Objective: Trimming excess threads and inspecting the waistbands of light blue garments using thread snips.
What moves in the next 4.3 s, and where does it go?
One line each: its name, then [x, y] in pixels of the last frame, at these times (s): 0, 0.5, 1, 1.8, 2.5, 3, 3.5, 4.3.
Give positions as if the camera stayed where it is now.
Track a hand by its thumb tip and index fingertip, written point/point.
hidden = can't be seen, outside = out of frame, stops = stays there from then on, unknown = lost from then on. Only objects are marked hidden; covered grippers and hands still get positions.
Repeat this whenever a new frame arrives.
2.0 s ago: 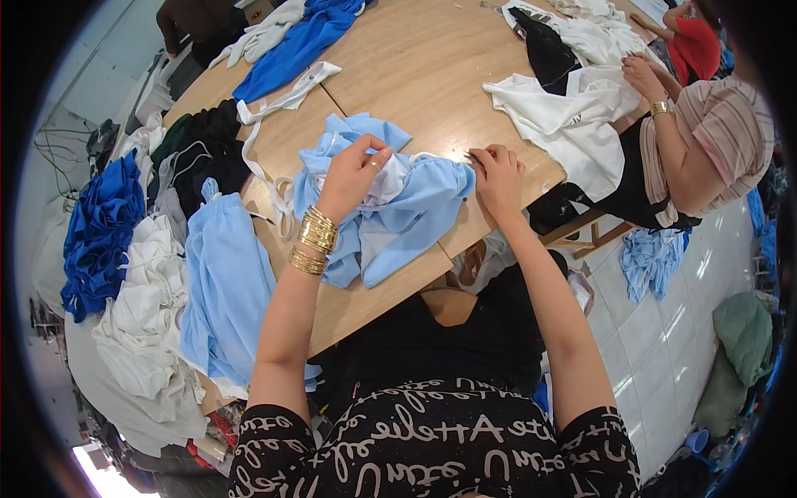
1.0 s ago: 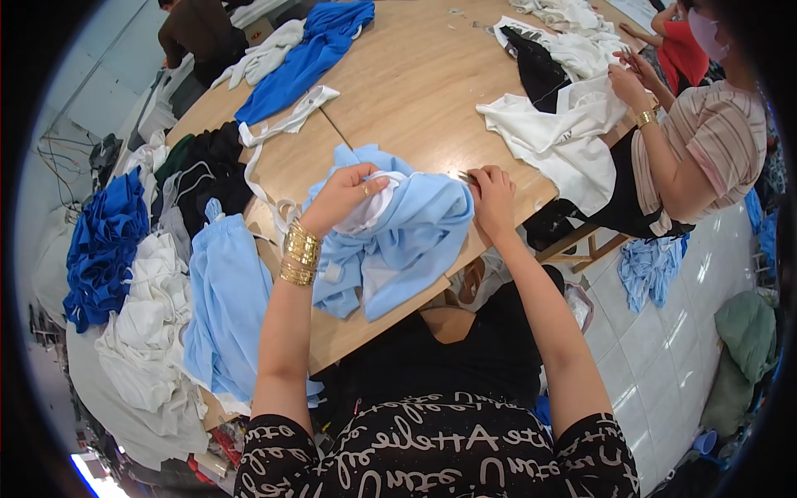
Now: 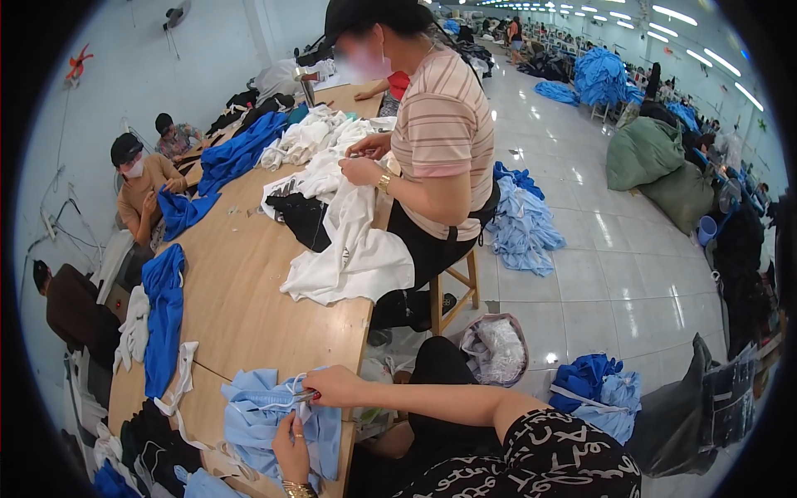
light blue shorts with white drawstring: [276, 417] [290, 429] [274, 410] [270, 414] [258, 406] stops
light blue shorts: [209, 486] [209, 486] [209, 486] [209, 486] [209, 486] [209, 486] [209, 486] outside
red-handled thread snips: [309, 395] [272, 390] [290, 329] [320, 338] [326, 334] stops
left hand: [297, 422]/[292, 416] [283, 411]/[252, 393] [289, 404]/[267, 389] [299, 389]/[274, 380] [318, 407]/[295, 391] [315, 414]/[293, 398] [243, 474]/[221, 464] outside
right hand: [313, 404]/[313, 392] [280, 390]/[274, 383] [300, 335]/[299, 332] [329, 345]/[321, 327] outside [452, 475]/[432, 483] [515, 447]/[505, 456] outside/[261, 490]

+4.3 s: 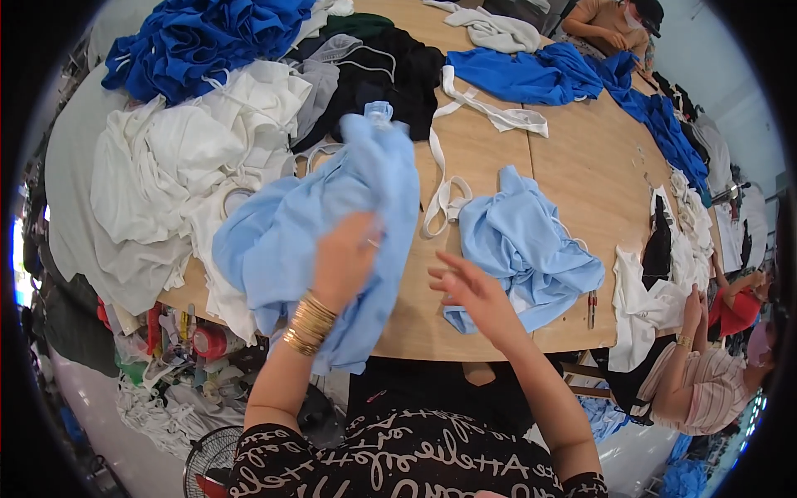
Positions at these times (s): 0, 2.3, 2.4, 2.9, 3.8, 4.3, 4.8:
light blue shorts: [361, 237] [449, 328] stops
light blue shorts: [255, 249] [406, 267] [410, 267] [439, 278] [443, 279] [461, 283] [455, 279]
left hand: [377, 235]/[376, 220] [470, 197]/[459, 182] [473, 199]/[462, 185] [475, 221]/[481, 191] [455, 219]/[471, 214] [495, 235]/[482, 222] [471, 224]/[468, 213]
right hand: [442, 282]/[437, 263] [455, 241]/[470, 217] [478, 237]/[488, 217] [504, 240]/[498, 231] [514, 215]/[510, 201] [516, 217]/[512, 204] [517, 224]/[524, 217]

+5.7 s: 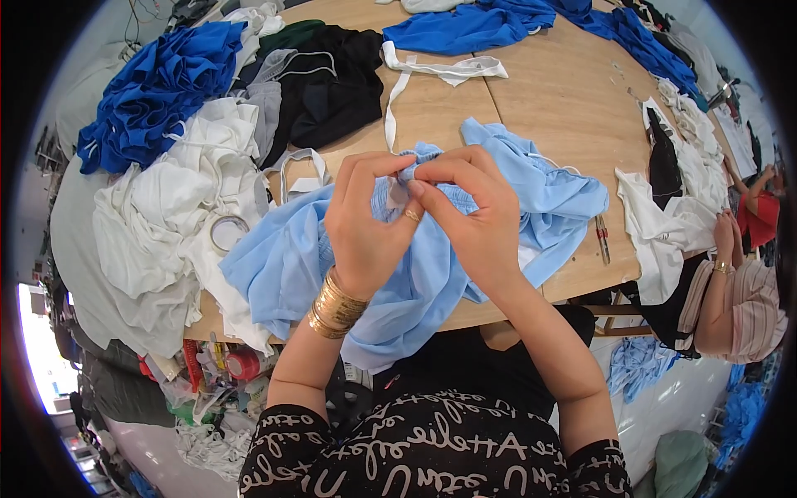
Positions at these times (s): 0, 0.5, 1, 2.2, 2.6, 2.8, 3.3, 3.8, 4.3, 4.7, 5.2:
light blue shorts with white drawstring: [542, 199] [542, 199] [542, 199] [542, 199] [542, 199] [537, 214] [550, 213] [591, 271] [570, 256] [592, 292] [606, 286]
light blue shorts: [299, 255] [294, 247] [346, 245] [299, 199] stops
red-handled thread snips: [603, 238] [603, 238] [603, 238] [603, 238] [594, 227] [596, 225] [612, 247] [634, 250] [605, 296] [616, 325] [635, 323]
left hand: [411, 187]/[403, 160] [399, 178]/[396, 165] [391, 174]/[392, 172] [342, 121]/[347, 111] [551, 163]/[551, 160] [563, 170]/[562, 158] [561, 149]/[556, 146] [579, 227]/[576, 225] [559, 299]/[567, 289] [609, 269]/[611, 256] [621, 270]/[613, 266]
right hand: [422, 189]/[425, 178] [427, 179]/[436, 174] [434, 176]/[445, 174] [614, 231]/[614, 228] [591, 236]/[599, 234] [597, 232]/[600, 235] [622, 243]/[611, 241] [622, 251]/[622, 247] [588, 293]/[597, 288] [604, 308]/[614, 299] [614, 302]/[626, 289]

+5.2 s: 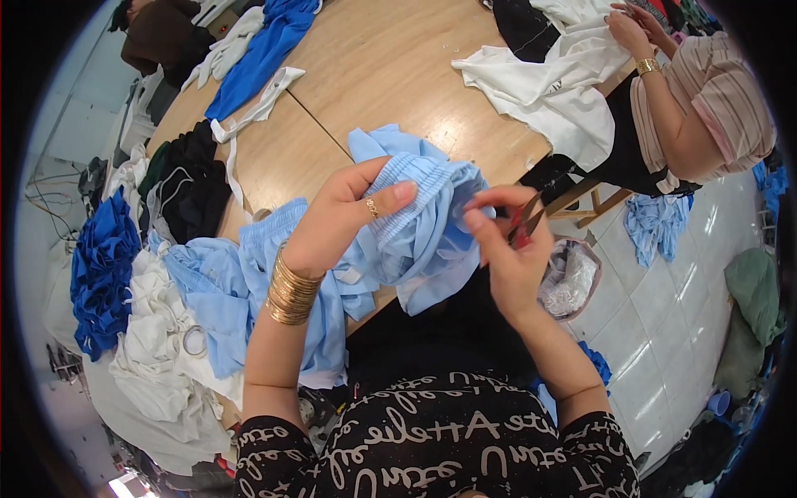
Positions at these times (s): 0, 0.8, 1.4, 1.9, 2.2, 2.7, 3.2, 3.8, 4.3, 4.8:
light blue shorts with white drawstring: [417, 218] [427, 209] [417, 205] [415, 225] [427, 237] [447, 247] [447, 238] [467, 250] [458, 261] [454, 254]
red-handled thread snips: [523, 224] [396, 265] [347, 263] [493, 269] [516, 282] [535, 283] [539, 271] [583, 239] [580, 227] [585, 215]
left hand: [415, 190]/[427, 184] [367, 175]/[394, 158] [362, 175]/[382, 159] [407, 184]/[417, 179] [439, 208]/[442, 211] [468, 228]/[457, 237] [479, 243]/[453, 253] [490, 309]/[479, 265] [459, 322]/[467, 249] [436, 306]/[452, 244]
right hand: [460, 222]/[472, 195] [368, 273]/[390, 178] [333, 285]/[374, 167] [458, 271]/[456, 259] [492, 275]/[493, 258] [519, 279]/[521, 259] [518, 279]/[538, 256] [538, 239]/[546, 251] [552, 228]/[560, 241] [566, 217]/[570, 228]

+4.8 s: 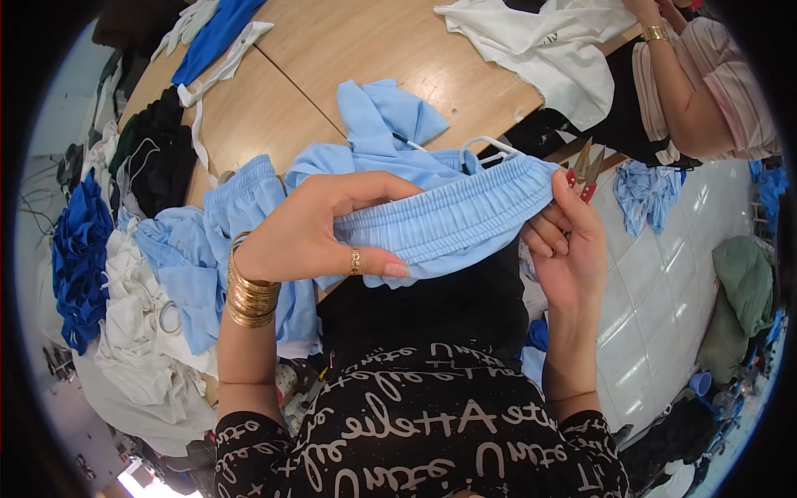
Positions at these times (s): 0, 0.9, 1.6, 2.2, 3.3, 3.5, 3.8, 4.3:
light blue shorts with white drawstring: [430, 212] [428, 206] [416, 202] [412, 198] [409, 202] [409, 203] [413, 200] [383, 104]
red-handled thread snips: [583, 174] [576, 171] [553, 177] [497, 234] [469, 253] [481, 242] [539, 206] [502, 86]
left hand: [403, 275]/[423, 200] [403, 266]/[411, 223] [379, 219]/[394, 198] [348, 193]/[391, 162] [360, 194]/[405, 175] [354, 196]/[401, 173] [346, 189]/[387, 170] [291, 22]/[324, 16]
right hand: [561, 174]/[565, 188] [558, 170]/[561, 180] [533, 169]/[541, 183] [456, 203]/[463, 187] [449, 216]/[447, 200] [455, 214]/[457, 197] [488, 193]/[496, 184] [448, 98]/[453, 96]

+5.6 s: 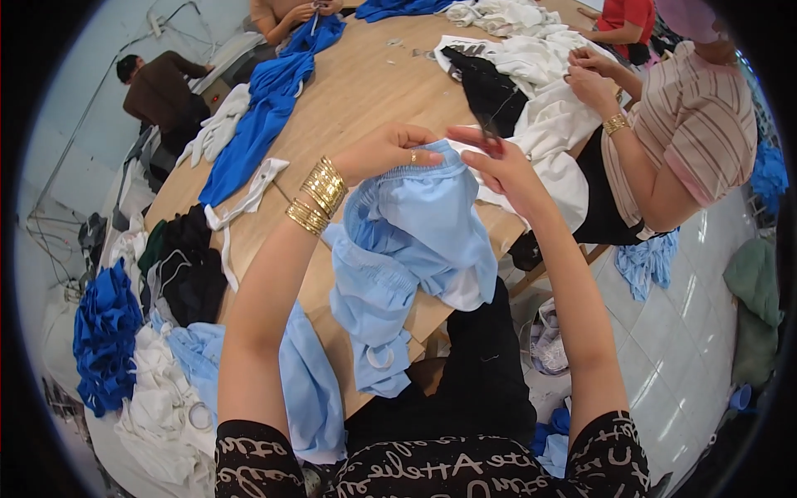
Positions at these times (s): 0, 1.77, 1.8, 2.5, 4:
light blue shorts with white drawstring: [411, 243] [462, 194] [462, 194] [467, 199] [465, 181]
red-handled thread snips: [489, 141] [501, 202] [502, 202] [549, 163] [358, 119]
left hand: [442, 157]/[446, 155] [467, 115]/[474, 105] [468, 115]/[475, 105] [463, 137]/[465, 129] [442, 141]/[444, 122]
right hand: [464, 156]/[455, 143] [504, 192]/[506, 176] [506, 192]/[508, 177] [524, 159]/[527, 154] [373, 131]/[376, 123]

